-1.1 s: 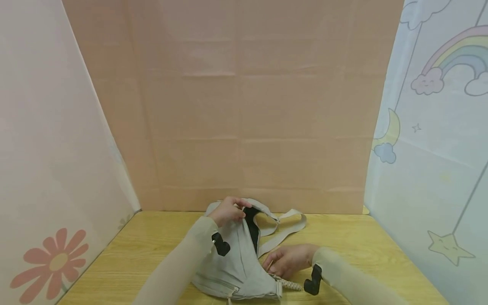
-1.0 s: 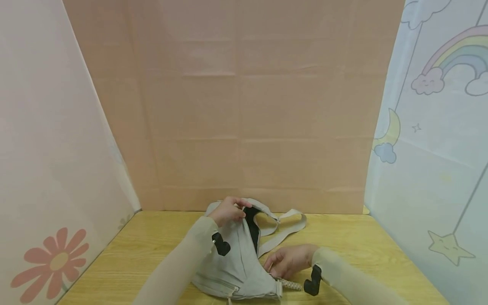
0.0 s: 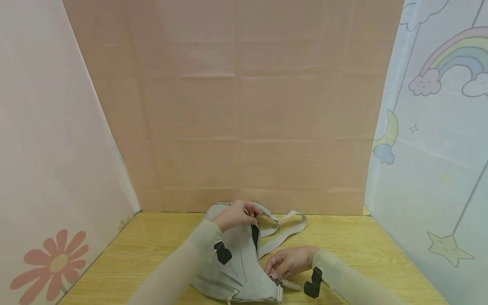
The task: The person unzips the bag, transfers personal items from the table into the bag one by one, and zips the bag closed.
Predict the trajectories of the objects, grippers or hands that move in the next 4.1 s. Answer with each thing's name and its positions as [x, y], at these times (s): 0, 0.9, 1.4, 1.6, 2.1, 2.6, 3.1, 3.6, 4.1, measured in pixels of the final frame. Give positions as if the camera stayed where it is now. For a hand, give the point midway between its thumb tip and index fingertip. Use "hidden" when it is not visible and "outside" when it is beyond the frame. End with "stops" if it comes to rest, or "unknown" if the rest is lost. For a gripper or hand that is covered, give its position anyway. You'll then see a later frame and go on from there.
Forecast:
left hand: [263, 225] [268, 279] [271, 285] stops
right hand: [275, 281] [278, 277] [278, 276] [278, 276] [277, 277] [275, 277] [274, 273] [274, 269] [273, 264]

